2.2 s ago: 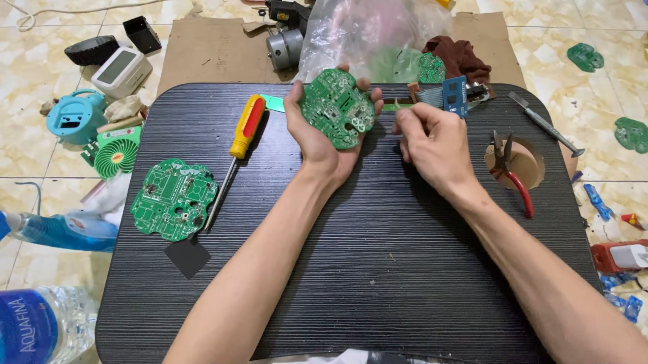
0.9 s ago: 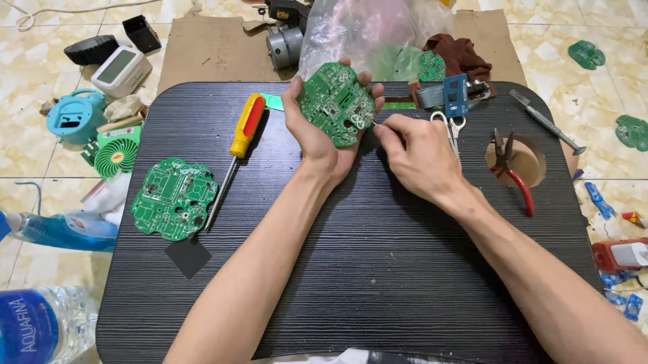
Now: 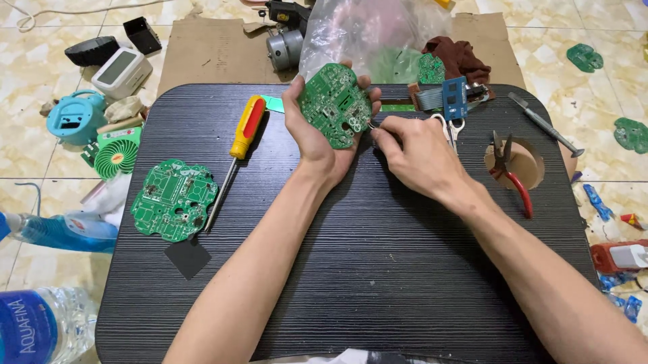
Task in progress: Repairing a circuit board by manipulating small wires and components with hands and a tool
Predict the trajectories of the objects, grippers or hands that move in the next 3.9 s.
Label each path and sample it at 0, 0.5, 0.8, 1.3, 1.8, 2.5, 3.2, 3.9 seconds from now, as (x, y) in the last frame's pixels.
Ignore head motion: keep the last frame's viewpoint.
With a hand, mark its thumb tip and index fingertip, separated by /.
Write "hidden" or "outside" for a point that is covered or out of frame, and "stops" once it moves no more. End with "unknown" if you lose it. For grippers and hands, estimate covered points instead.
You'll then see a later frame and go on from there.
metal tweezers: (389, 135) (393, 117) (396, 118) (384, 157) (433, 129) stops
small white-handled scissors: (451, 132) (451, 132) (451, 132) (451, 132) (434, 139) (420, 154) (433, 144) (374, 128)
left hand: (300, 79)/(347, 66) (293, 82)/(340, 65) (298, 80)/(342, 63) (292, 78)/(340, 63) (294, 77)/(344, 62) (296, 76)/(345, 61) (297, 77)/(345, 64) (287, 77)/(335, 63)
right hand: (375, 131)/(387, 150) (384, 111)/(379, 134) (386, 118)/(386, 106) (375, 159)/(371, 132) (431, 147)/(437, 147) (435, 156)/(428, 141) (449, 144)/(447, 132) (384, 135)/(393, 129)

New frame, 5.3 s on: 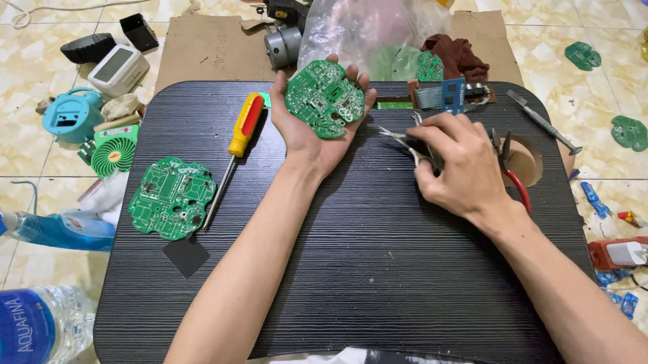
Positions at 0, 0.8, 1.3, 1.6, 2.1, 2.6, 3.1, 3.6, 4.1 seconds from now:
small white-handled scissors: (409, 143) (391, 143) (382, 143) (386, 142) (391, 150) stops
left hand: (284, 73)/(333, 61) (283, 72)/(332, 60) (284, 69)/(331, 57) (286, 72)/(331, 61) (304, 66)/(351, 76) (292, 76)/(338, 68) (313, 67)/(359, 82) (308, 64)/(358, 79) (297, 76)/(343, 72)
right hand: (424, 161)/(412, 133) (390, 154)/(381, 127) (385, 161)/(370, 125) (392, 154)/(372, 127) (403, 161)/(372, 137) (385, 163)/(369, 131) (404, 167)/(366, 140) (393, 169)/(366, 139) (387, 163)/(368, 133)

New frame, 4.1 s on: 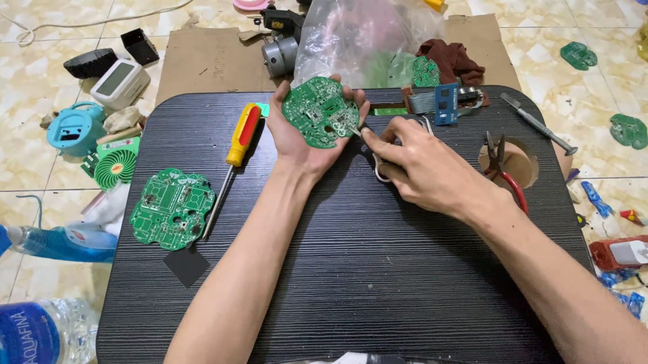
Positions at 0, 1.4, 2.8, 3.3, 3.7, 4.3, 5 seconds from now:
metal tweezers: (429, 129) (429, 129) (429, 129) (429, 129) (429, 129) (429, 129) (408, 150)
small white-handled scissors: (379, 155) (377, 152) (380, 151) (383, 152) (419, 138) (431, 146) (449, 146)
right hand: (380, 165)/(361, 136) (374, 165)/(366, 129) (379, 165)/(368, 127) (389, 163)/(367, 132) (420, 150)/(412, 114) (440, 161)/(426, 135) (400, 152)/(418, 146)

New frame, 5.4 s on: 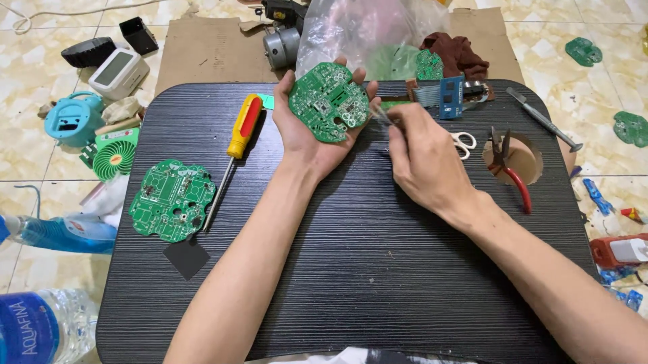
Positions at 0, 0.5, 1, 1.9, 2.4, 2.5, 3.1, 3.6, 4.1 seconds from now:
right hand: (392, 128)/(388, 119) (380, 132)/(382, 125) (379, 134)/(382, 126) (382, 128)/(385, 129) (379, 130)/(385, 128) (383, 126)/(387, 128) (380, 126)/(385, 129) (382, 122)/(388, 134) (376, 135)/(389, 144)

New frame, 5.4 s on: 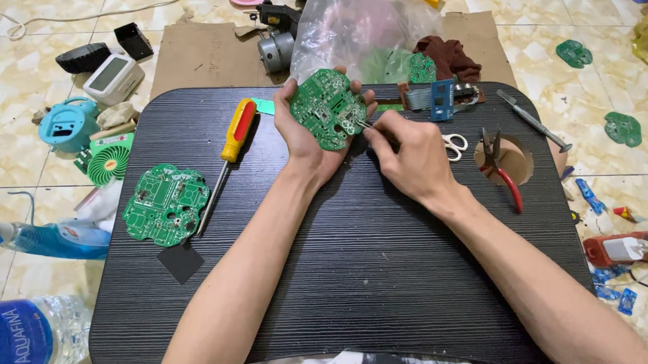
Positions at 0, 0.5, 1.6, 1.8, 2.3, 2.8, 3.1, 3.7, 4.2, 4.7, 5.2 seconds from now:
metal tweezers: (383, 135) (383, 133) (390, 136) (396, 131) (385, 133) (382, 134) (393, 123) (388, 137) (390, 129) (382, 137) (385, 131)
left hand: (295, 81)/(342, 70) (292, 84)/(341, 68) (290, 84)/(341, 70) (284, 83)/(333, 66) (282, 75)/(332, 62) (288, 76)/(340, 64) (290, 75)/(341, 67) (290, 75)/(340, 68) (292, 75)/(345, 71) (295, 71)/(350, 75) (293, 76)/(347, 68)
right hand: (366, 132)/(376, 137) (367, 129)/(375, 137) (370, 130)/(375, 139) (376, 123)/(380, 130) (368, 131)/(371, 131) (365, 129)/(368, 130) (380, 118)/(382, 128) (375, 132)/(379, 138) (375, 129)/(379, 132) (372, 138)/(374, 138) (372, 131)/(372, 123)

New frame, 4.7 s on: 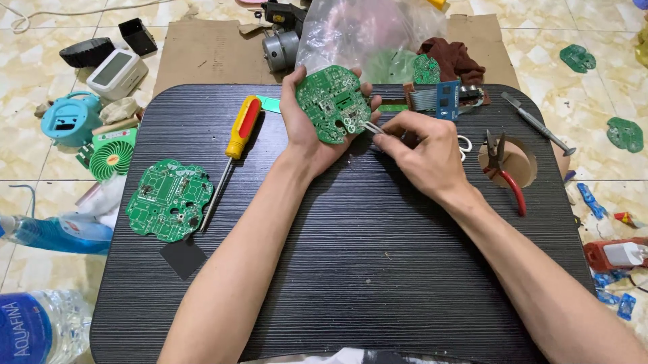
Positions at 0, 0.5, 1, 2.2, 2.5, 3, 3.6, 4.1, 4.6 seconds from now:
metal tweezers: (387, 135) (391, 130) (387, 130) (393, 120) (385, 133) (386, 135) (380, 136) (387, 135) (386, 130)
left hand: (302, 68)/(357, 72) (300, 73)/(353, 66) (295, 83)/(345, 67) (287, 82)/(338, 66) (290, 81)/(342, 63) (287, 82)/(340, 64) (294, 78)/(344, 65) (287, 76)/(344, 63) (297, 79)/(355, 70)
right hand: (377, 136)/(379, 137) (377, 130)/(377, 122) (379, 125)/(380, 129) (386, 117)/(382, 119) (373, 129)/(369, 129) (373, 131)/(372, 131) (370, 131)/(378, 143) (373, 132)/(378, 119) (371, 125)/(376, 130)

